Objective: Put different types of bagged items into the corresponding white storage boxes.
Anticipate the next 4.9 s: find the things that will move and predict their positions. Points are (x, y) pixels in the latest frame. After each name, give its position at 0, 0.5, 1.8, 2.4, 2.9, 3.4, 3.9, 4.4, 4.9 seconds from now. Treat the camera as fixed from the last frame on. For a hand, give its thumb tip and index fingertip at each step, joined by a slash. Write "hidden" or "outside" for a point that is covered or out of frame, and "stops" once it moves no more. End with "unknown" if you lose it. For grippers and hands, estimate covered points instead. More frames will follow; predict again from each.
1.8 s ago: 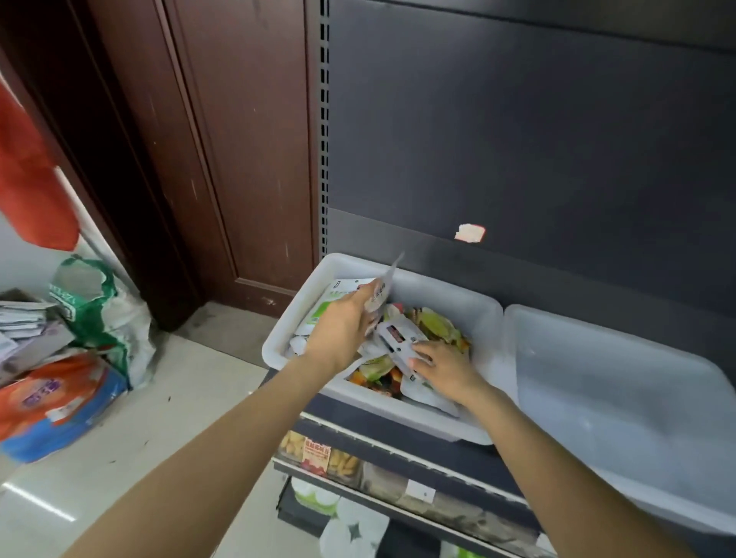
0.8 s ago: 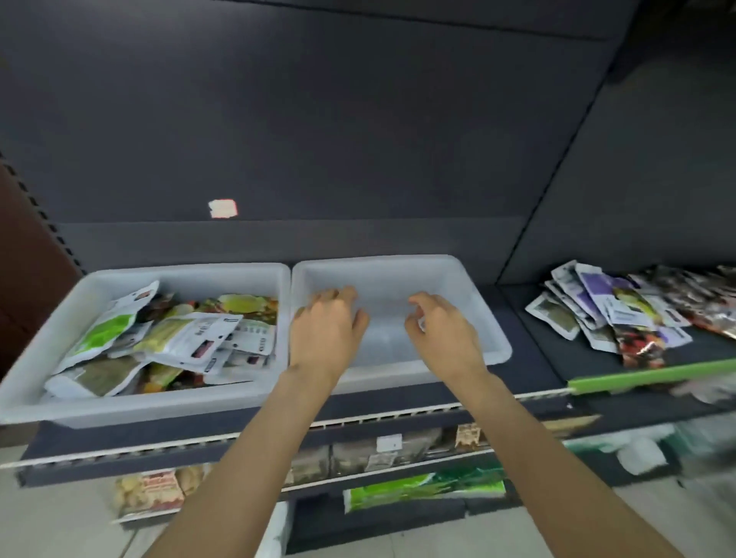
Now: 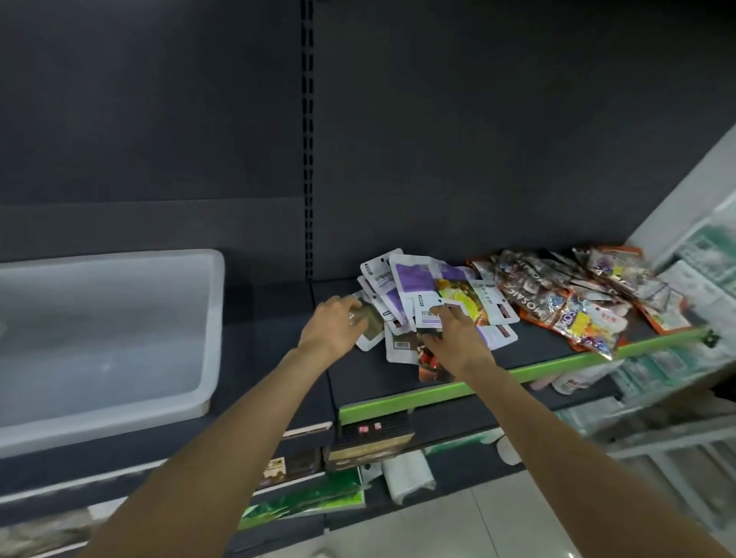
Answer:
bunch of berry-print white pouches: (432, 336) (432, 336) (389, 317) (340, 305) (17, 317) outside outside outside outside
green and white fruit candy pouch: (471, 301) (471, 301) (456, 292) (379, 272) (104, 274) outside outside outside outside
left hand: (363, 315)/(361, 305) (408, 315)/(391, 295) (374, 300)/(376, 302) (334, 283)/(337, 287) outside outside outside outside outside
right hand: (425, 332)/(432, 305) (446, 352)/(445, 295) (447, 309)/(447, 305) (417, 252)/(411, 261) (110, 247)/(105, 260) outside outside outside outside

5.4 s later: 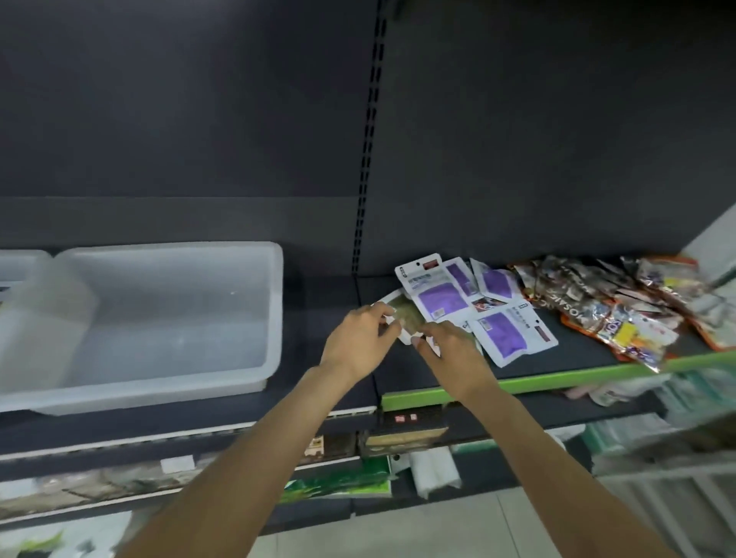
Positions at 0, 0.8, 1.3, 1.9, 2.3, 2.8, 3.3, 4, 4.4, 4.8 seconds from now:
white pouch with olive back and pink front: (404, 313) (406, 318) (400, 307) (409, 300) (406, 304) (403, 304) (381, 317) (287, 296) outside outside
bunch of white and purple pouches: (435, 293) (435, 293) (428, 297) (420, 307) (424, 303) (425, 292) (413, 301) (364, 267) (78, 304) outside
left hand: (400, 318)/(395, 315) (396, 315)/(376, 304) (375, 295)/(386, 289) (401, 283)/(404, 279) (391, 288)/(394, 282) (380, 288)/(382, 281) (358, 290)/(362, 284) (252, 251)/(239, 250) outside outside
right hand: (416, 335)/(418, 328) (451, 316)/(452, 304) (431, 311)/(434, 289) (433, 301)/(447, 278) (437, 296)/(448, 264) (431, 275)/(431, 266) (422, 291)/(410, 280) (353, 228)/(347, 226) (84, 244)/(85, 245) outside

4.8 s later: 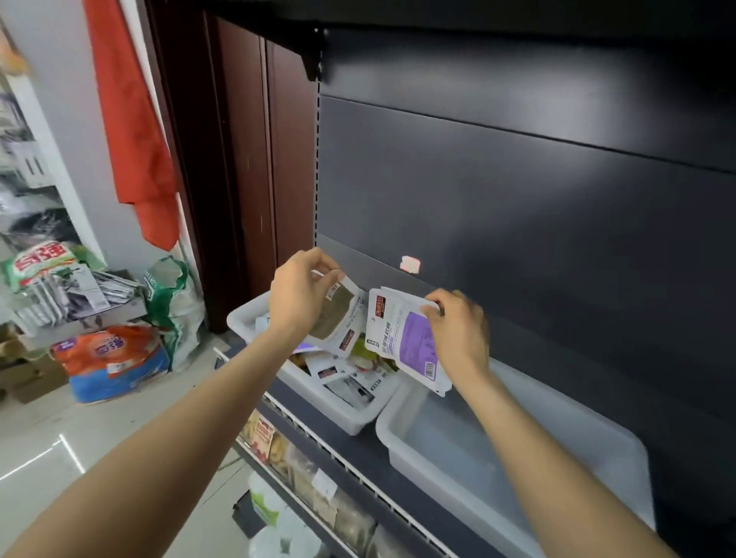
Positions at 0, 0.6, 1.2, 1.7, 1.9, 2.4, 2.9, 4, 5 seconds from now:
white pouch with olive back and pink front: (336, 313) (299, 314) (294, 325) stops
bunch of white and purple pouches: (408, 338) (354, 338) stops
left hand: (342, 270)/(337, 273) (319, 347)/(325, 324) (411, 357)/(417, 349) outside outside outside outside outside outside
right hand: (431, 303)/(428, 303) (344, 348)/(355, 328) (457, 390)/(457, 376) outside outside outside outside outside outside

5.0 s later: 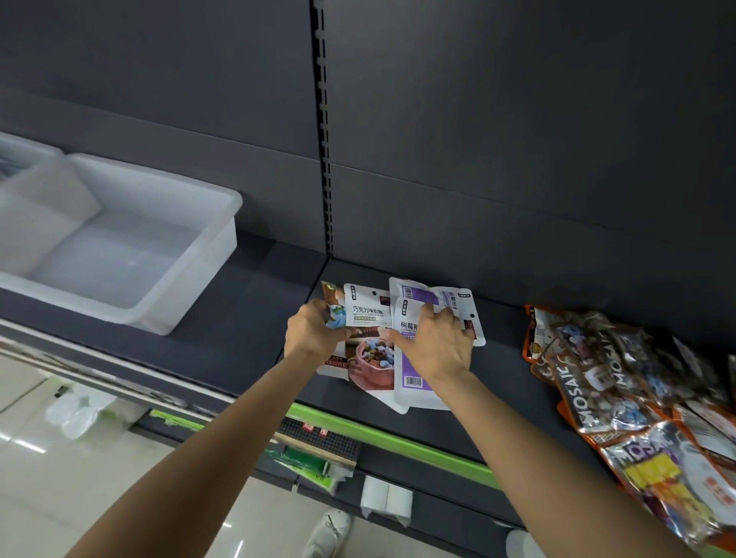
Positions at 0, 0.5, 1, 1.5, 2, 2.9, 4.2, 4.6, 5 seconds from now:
bunch of pink and brown candy pouches: (363, 334) (351, 338) (355, 337) (348, 336) (64, 315) outside outside outside outside
bunch of white pouches with purple panels: (422, 343) (423, 340) (417, 342) (416, 347) (150, 293) outside outside outside outside
left hand: (349, 329)/(332, 315) (333, 338)/(313, 309) (332, 315)/(337, 305) (314, 305)/(328, 302) (4, 270)/(38, 256) outside outside outside outside
right hand: (386, 329)/(429, 308) (403, 323)/(418, 317) (406, 315)/(407, 323) (408, 314)/(405, 322) (150, 257)/(148, 272) outside outside outside outside

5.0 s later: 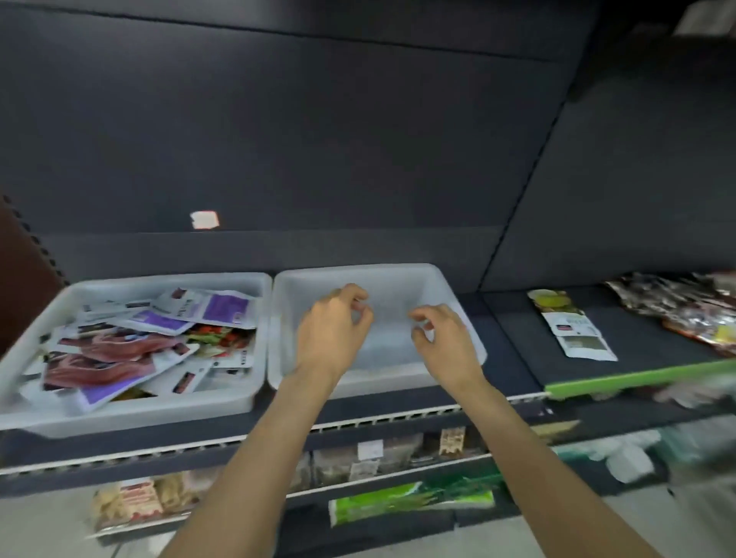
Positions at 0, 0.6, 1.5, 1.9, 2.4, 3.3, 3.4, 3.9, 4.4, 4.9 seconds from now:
green and white fruit candy pouch: (560, 313) (560, 313) (560, 313) (546, 322) (559, 293) (335, 341) (263, 334) (102, 301) (127, 312) (126, 313)
white pouch with olive back panel: (584, 343) (584, 343) (584, 343) (577, 335) (594, 310) (393, 307) (349, 305) (210, 274) (197, 306) (199, 306)
left hand: (362, 305)/(365, 295) (568, 347)/(560, 331) (580, 353)/(558, 331) (567, 346)/(551, 330) (576, 292)/(567, 298) (313, 321)/(327, 327) (234, 322)/(248, 327) (117, 311)/(126, 307) (127, 342)/(122, 325) (242, 306)/(245, 300)
right hand: (416, 325)/(408, 311) (607, 350)/(601, 331) (604, 355)/(593, 323) (605, 348)/(597, 336) (618, 304)/(618, 306) (425, 274)/(433, 281) (379, 275)/(386, 281) (231, 263)/(233, 270) (207, 329)/(193, 314) (329, 314)/(318, 306)

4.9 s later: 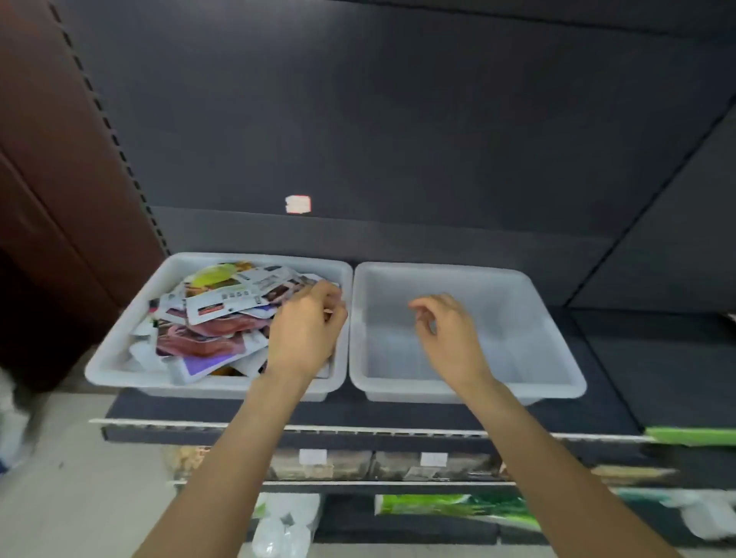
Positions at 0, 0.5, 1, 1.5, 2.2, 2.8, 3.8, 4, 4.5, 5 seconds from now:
bunch of brown Mosaic candy bags: outside outside outside outside outside outside (611, 339) (510, 326) (412, 324) (432, 335)
left hand: (337, 301)/(339, 294) (670, 373)/(660, 365) outside outside outside/(730, 353) outside (601, 354)/(598, 348) (500, 335)/(493, 326) (395, 315)/(380, 313) (414, 315)/(404, 302)
right hand: (422, 320)/(410, 309) outside/(720, 400) outside outside outside outside (631, 365)/(603, 319) (523, 337)/(503, 308) (429, 329)/(414, 314) (447, 324)/(435, 312)

